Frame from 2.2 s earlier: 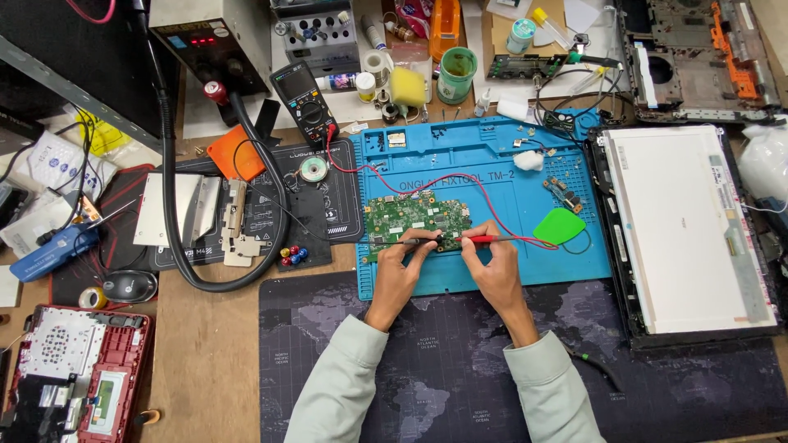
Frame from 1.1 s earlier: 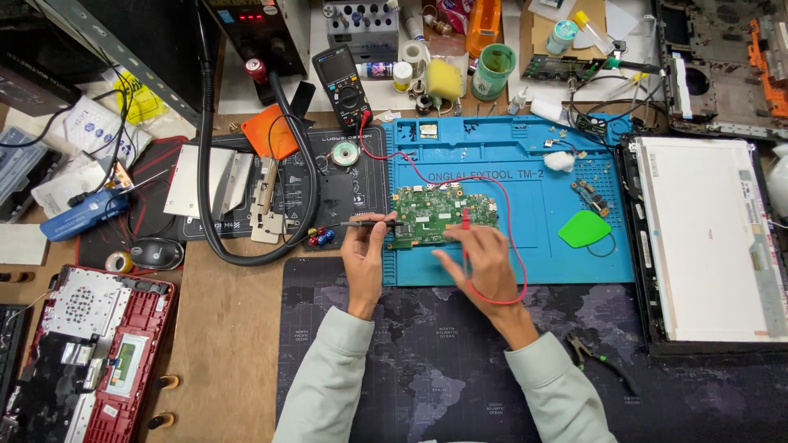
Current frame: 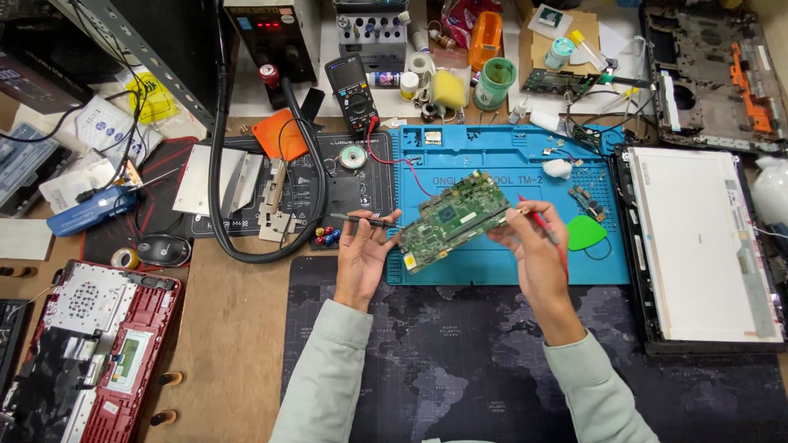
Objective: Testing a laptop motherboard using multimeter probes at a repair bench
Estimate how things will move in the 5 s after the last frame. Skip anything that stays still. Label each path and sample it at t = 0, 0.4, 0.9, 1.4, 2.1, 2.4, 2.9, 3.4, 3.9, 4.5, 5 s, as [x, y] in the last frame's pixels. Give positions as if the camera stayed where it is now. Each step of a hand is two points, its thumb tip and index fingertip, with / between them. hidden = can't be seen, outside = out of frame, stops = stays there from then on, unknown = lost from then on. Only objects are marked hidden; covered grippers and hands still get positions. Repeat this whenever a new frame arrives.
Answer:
green laptop motherboard: [453, 221] [435, 232] stops
red multimeter probe: [534, 215] [512, 248] [562, 223] [522, 220] [513, 223] [514, 220] [508, 220] [507, 220] [503, 221] [472, 226] [436, 238]
black multimeter probe: [367, 220] [379, 216] [393, 207] [411, 203] [444, 220] [445, 222] [443, 223] [445, 223] [440, 222] [362, 226] [373, 231]
left hand: [364, 219]/[369, 215] [384, 216]/[386, 213] [401, 211]/[403, 203] [425, 206]/[428, 201] [461, 222]/[467, 215] [457, 218]/[463, 213] [455, 218]/[462, 215] [459, 218]/[465, 214] [456, 218]/[462, 214] [375, 225]/[378, 220] [386, 229]/[391, 222]
right hand: [510, 213]/[520, 209] [489, 258]/[493, 254] [553, 215]/[546, 204] [511, 221]/[503, 216] [501, 225]/[500, 223] [499, 220]/[498, 218] [493, 221]/[491, 216] [494, 220]/[491, 216] [492, 222]/[488, 218] [462, 228]/[456, 222] [423, 236]/[419, 235]

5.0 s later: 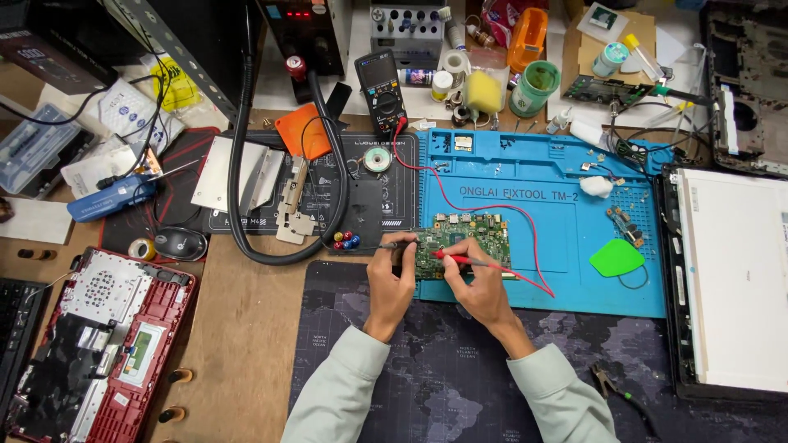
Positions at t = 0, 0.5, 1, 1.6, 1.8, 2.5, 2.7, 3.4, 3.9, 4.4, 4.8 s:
black multimeter probe: [394, 245] [391, 243] [395, 242] [399, 213] stops
left hand: [408, 244]/[414, 237] [406, 242]/[413, 235] [408, 241]/[416, 239] [410, 219]/[412, 217] stops

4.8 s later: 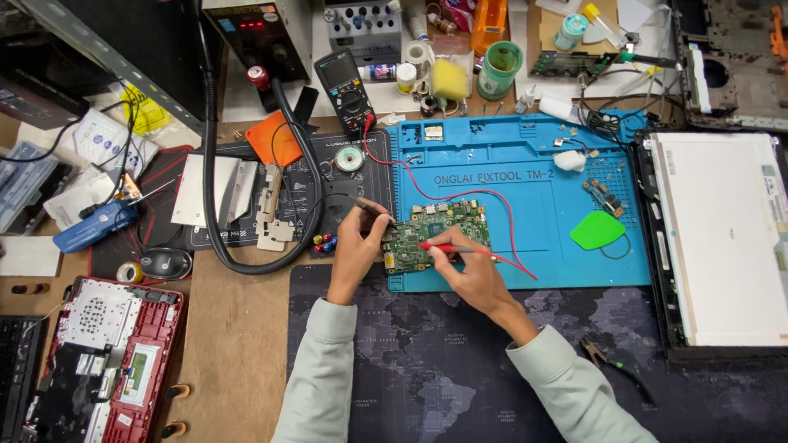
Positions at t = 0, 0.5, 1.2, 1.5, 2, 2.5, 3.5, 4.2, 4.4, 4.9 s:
red multimeter probe: [447, 249] [535, 243] [530, 248] [528, 247] [528, 247] [524, 245] [523, 245] [523, 245] [524, 244] [516, 224]
black multimeter probe: [373, 212] [445, 235] [464, 242] [464, 241] [463, 242] [456, 241] [456, 243] [456, 243] [455, 244] [447, 233]
left hand: [384, 214]/[389, 213] [461, 237]/[465, 235] [473, 241]/[478, 236] [475, 240]/[481, 236] [473, 241]/[480, 237] [467, 238]/[474, 231] [471, 236]/[478, 234] [471, 236]/[478, 235] [471, 237]/[478, 235] [459, 227]/[465, 222]
right hand: [430, 251]/[426, 244] [525, 243]/[520, 240] [514, 246]/[510, 244] [514, 246]/[510, 244] [512, 245]/[509, 242] [510, 243]/[505, 238] [509, 243]/[504, 238] [508, 244]/[505, 239] [508, 245]/[505, 239] [504, 226]/[501, 221]

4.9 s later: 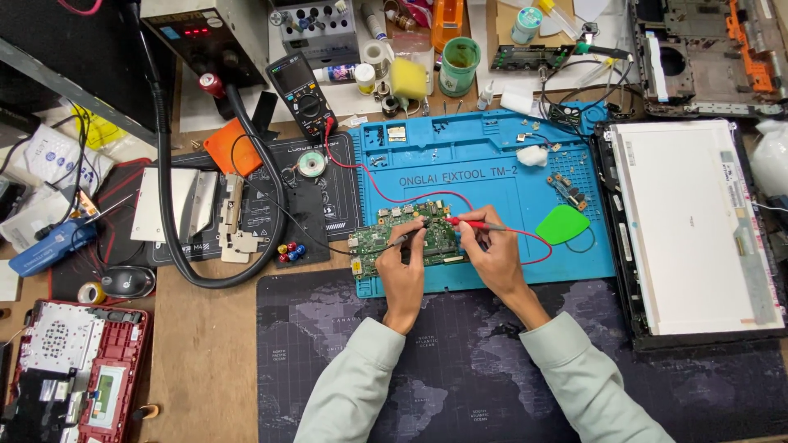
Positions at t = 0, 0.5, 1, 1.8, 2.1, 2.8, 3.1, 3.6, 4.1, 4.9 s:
red multimeter probe: [474, 224] [474, 227] [473, 227] [479, 226] [484, 226] [485, 228] [485, 234] [471, 255] [515, 195] [501, 186]
black multimeter probe: [405, 237] [406, 238] [408, 238] [408, 238] [409, 237] [412, 239] [413, 238] [464, 242] [493, 193] [492, 194]
left hand: [417, 230]/[423, 225] [419, 232]/[425, 228] [422, 232]/[428, 229] [420, 231]/[426, 227] [423, 231]/[428, 224] [429, 231]/[434, 224] [426, 232]/[431, 225] [455, 273]/[459, 257] [425, 276]/[417, 223] [423, 275]/[409, 229]
right hand: [462, 227]/[459, 222] [458, 228]/[454, 223] [458, 226]/[454, 224] [467, 225]/[462, 223] [475, 226]/[470, 226] [474, 226]/[470, 228] [481, 221]/[470, 238] [446, 252]/[444, 255] [492, 204]/[514, 178] [501, 215]/[493, 197]

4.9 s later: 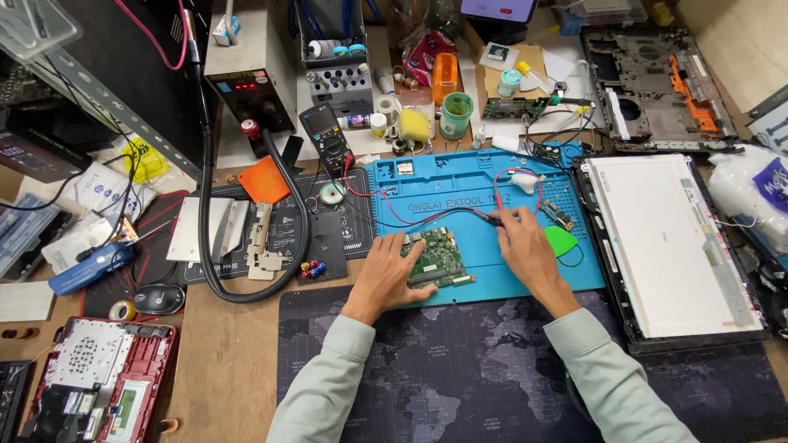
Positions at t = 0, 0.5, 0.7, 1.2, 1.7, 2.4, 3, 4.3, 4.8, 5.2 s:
black multimeter probe: [490, 218] [498, 199] stops
small dropper bottle with white nozzle: [479, 138] [479, 138] [479, 138] [479, 138] [479, 138] [479, 138] [479, 138] [460, 256] [460, 247] [473, 242]
left hand: [433, 287]/[420, 245] [447, 294]/[428, 250] [413, 254]/[416, 231] [379, 268]/[390, 247] [396, 257]/[380, 236] [395, 253]/[386, 235] [427, 251]/[427, 238] [438, 252]/[439, 253] [418, 242]/[418, 236] [408, 242]/[414, 238]
right hand: [499, 232]/[492, 217] [505, 213]/[504, 196] [452, 265]/[454, 229] [449, 300]/[447, 236] [453, 292]/[454, 232] [437, 280]/[436, 223] [479, 151]/[497, 129] [458, 253]/[447, 253] [461, 247]/[449, 235] [473, 244]/[466, 229]

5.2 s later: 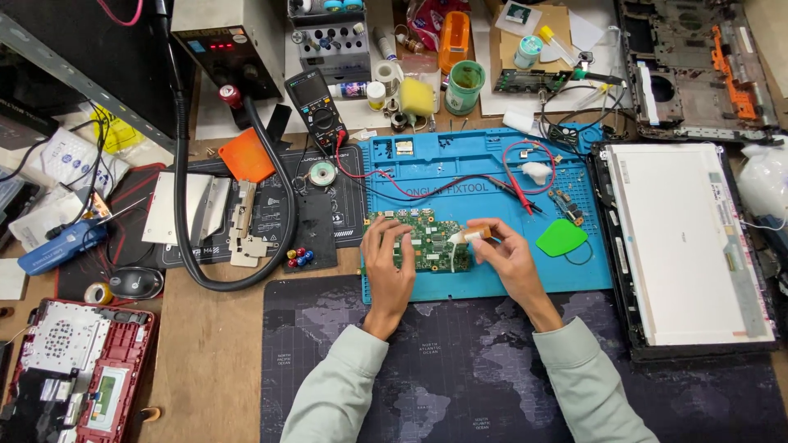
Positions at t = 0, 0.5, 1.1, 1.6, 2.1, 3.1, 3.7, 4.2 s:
small dropper bottle with white nozzle: [474, 234] [464, 255] [462, 255] [461, 255] [462, 256] [465, 253] [474, 251] [474, 248]
left hand: [403, 237]/[409, 231] [400, 236]/[406, 229] [399, 237]/[406, 230] [398, 237]/[407, 230] [399, 237]/[408, 230] [437, 253]/[434, 246] [419, 244]/[423, 232] [388, 239]/[387, 222]
right hand: [474, 241]/[468, 223] [461, 258]/[459, 248] [460, 258]/[458, 249] [460, 258]/[458, 249] [460, 260]/[460, 251] [462, 254]/[461, 245] [472, 252]/[467, 245] [466, 252]/[465, 239]

